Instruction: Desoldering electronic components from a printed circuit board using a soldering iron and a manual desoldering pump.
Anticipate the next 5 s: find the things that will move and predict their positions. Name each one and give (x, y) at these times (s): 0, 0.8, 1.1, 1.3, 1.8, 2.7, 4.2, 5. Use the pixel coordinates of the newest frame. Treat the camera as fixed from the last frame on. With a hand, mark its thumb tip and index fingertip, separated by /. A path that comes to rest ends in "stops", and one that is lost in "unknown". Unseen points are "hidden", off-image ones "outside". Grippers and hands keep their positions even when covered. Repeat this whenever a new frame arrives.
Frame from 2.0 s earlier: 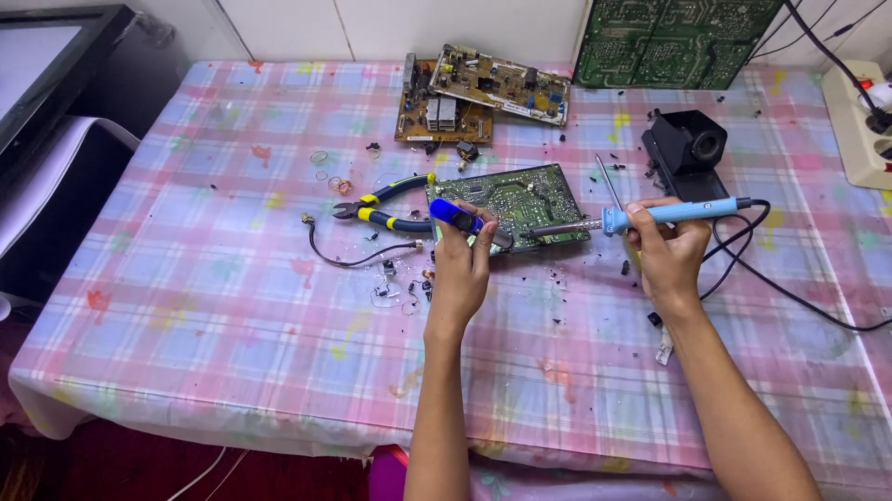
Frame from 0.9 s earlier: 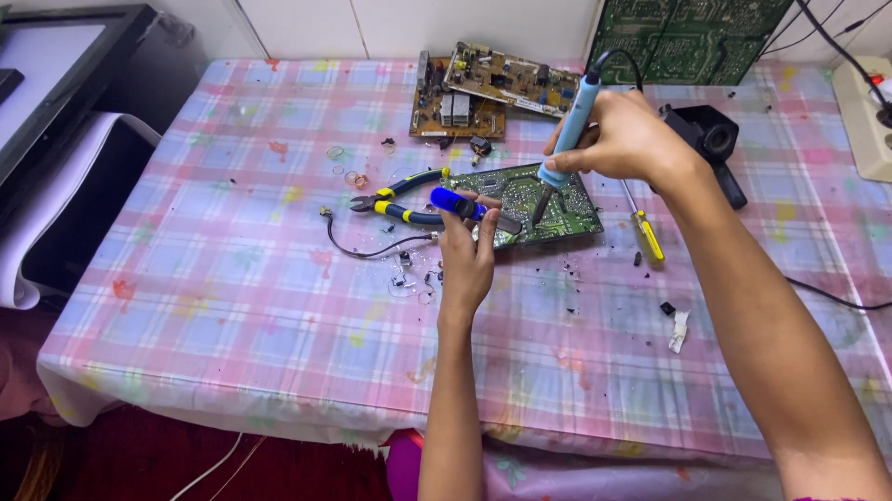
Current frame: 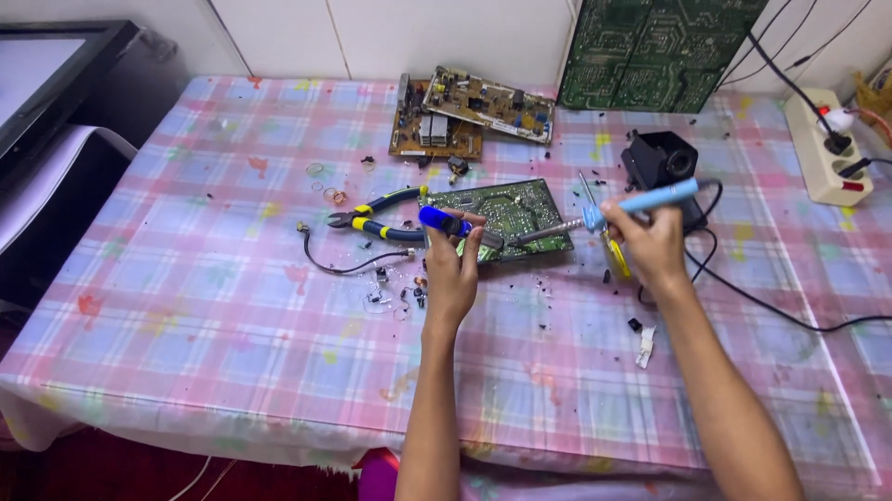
light blue soldering iron: (613, 212) (652, 217) (627, 225) (621, 227) (618, 229) (541, 176) (536, 157) (614, 216)
dark blue desoldering pump: (459, 227) (486, 207) (435, 227) (437, 227) (440, 227) (404, 228) (407, 256) (452, 221)
left hand: (477, 228)/(461, 216) (515, 215)/(504, 209) (454, 224)/(438, 216) (456, 225)/(442, 216) (459, 223)/(443, 216) (422, 221)/(408, 215) (365, 255)/(416, 264) (477, 222)/(459, 207)
right hand: (604, 207)/(608, 211) (646, 204)/(650, 203) (616, 214)/(619, 214) (613, 216)/(616, 216) (611, 216)/(615, 216) (530, 194)/(529, 179) (521, 172)/(526, 159) (610, 206)/(612, 212)

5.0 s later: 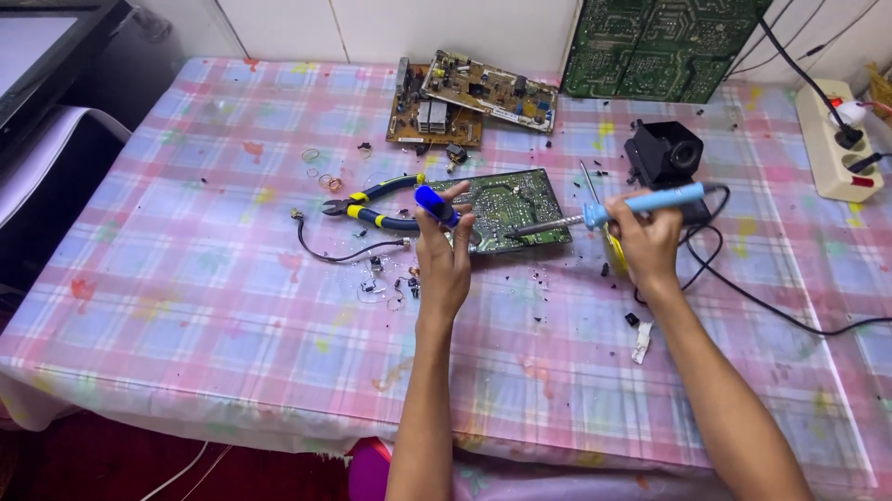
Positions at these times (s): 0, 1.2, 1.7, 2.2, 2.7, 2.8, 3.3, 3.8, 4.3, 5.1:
light blue soldering iron: (613, 210) (607, 220) (606, 222) (607, 228) (607, 234) (612, 233) (606, 230) stops
right hand: (609, 200)/(611, 206) (605, 208)/(605, 212) (600, 212)/(603, 217) (601, 216)/(607, 222) (602, 224)/(606, 228) (609, 221)/(612, 226) (603, 218)/(605, 224) (604, 216)/(608, 221) (604, 215)/(608, 223) (601, 209)/(602, 220)

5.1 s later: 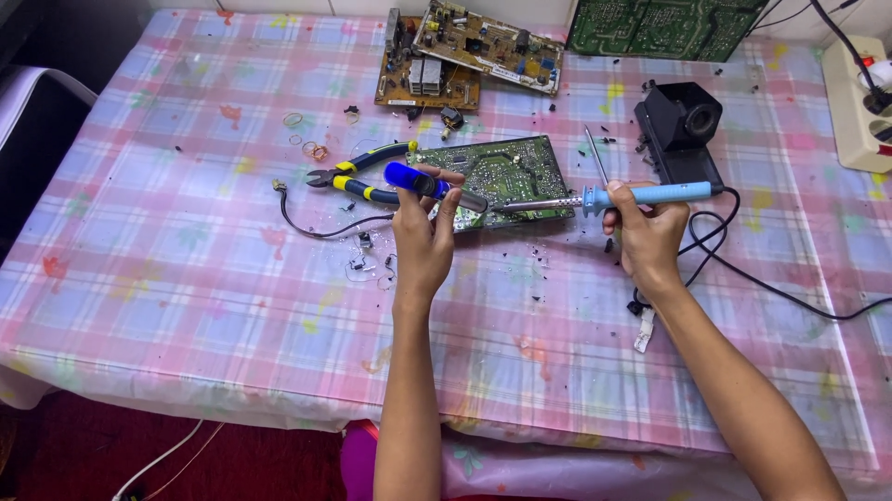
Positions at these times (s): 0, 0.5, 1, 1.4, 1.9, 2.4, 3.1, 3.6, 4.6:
right hand: (606, 181)/(606, 192) (606, 180)/(608, 192) (601, 187)/(607, 185) (604, 181)/(607, 186) (605, 189)/(614, 181) (618, 194)/(623, 188) stops

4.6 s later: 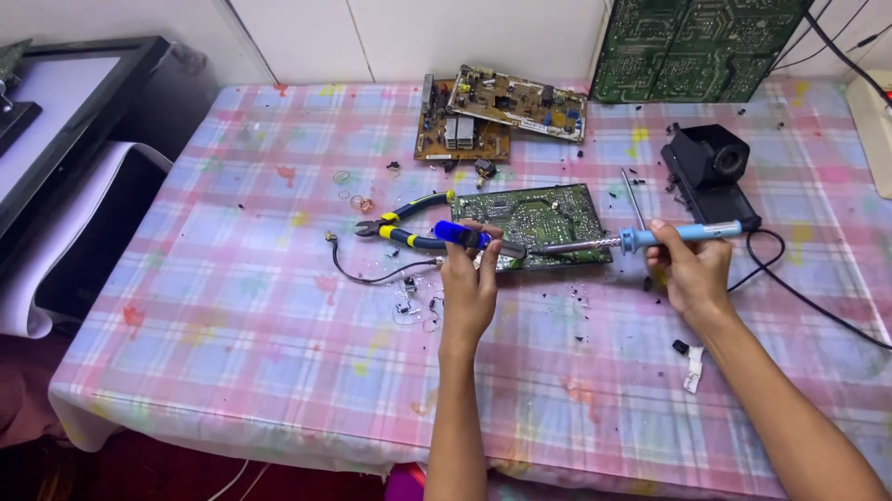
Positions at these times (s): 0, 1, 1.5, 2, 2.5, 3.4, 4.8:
light blue soldering iron: (644, 238) (644, 242) (645, 239) (645, 239) (648, 241) (669, 240) (651, 245)
dark blue desoldering pump: (477, 239) (480, 263) (471, 254) (476, 254) (482, 253) (533, 186) (468, 257)
left hand: (495, 241)/(481, 228) (502, 263)/(488, 251) (489, 252)/(475, 239) (497, 252)/(484, 240) (503, 252)/(488, 238) (556, 204)/(541, 192) (487, 252)/(471, 244)
right hand: (647, 223)/(656, 233) (651, 226)/(657, 241) (646, 224)/(653, 230) (645, 226)/(652, 231) (647, 227)/(654, 238) (675, 224)/(680, 234) (655, 230)/(661, 236)

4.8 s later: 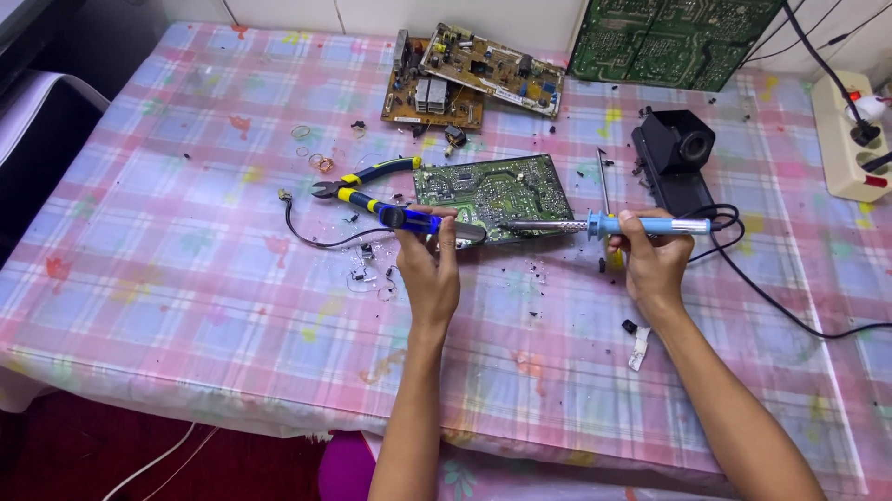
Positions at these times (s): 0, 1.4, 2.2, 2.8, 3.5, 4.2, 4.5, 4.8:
dark blue desoldering pump: (426, 224) (454, 185) (446, 195) (461, 199) (478, 191) (457, 187) (457, 187) (446, 187)
left hand: (446, 220)/(431, 211) (478, 193)/(458, 166) (462, 200)/(444, 183) (480, 205)/(466, 185) (495, 203)/(485, 186) (478, 196)/(464, 176) (478, 196)/(463, 176) (466, 196)/(449, 177)

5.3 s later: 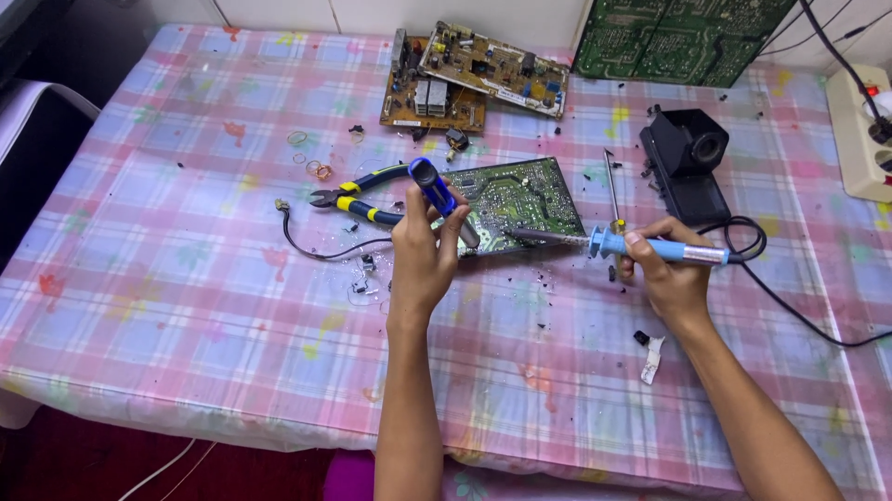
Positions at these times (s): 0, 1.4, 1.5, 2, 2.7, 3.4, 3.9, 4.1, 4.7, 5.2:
dark blue desoldering pump: (442, 199) (392, 242) (381, 241) (445, 212) stops
left hand: (464, 208)/(444, 185) (370, 231)/(363, 213) (373, 235)/(348, 236) (473, 213)/(453, 196) stops
right hand: (621, 233)/(625, 239) (626, 232)/(628, 231) (626, 233)/(628, 231) (621, 243)/(623, 235) (632, 225)/(637, 229) (625, 216)/(635, 231) (628, 212)/(640, 229) (631, 212)/(639, 228) (637, 216)/(642, 234) (623, 221)/(629, 239)

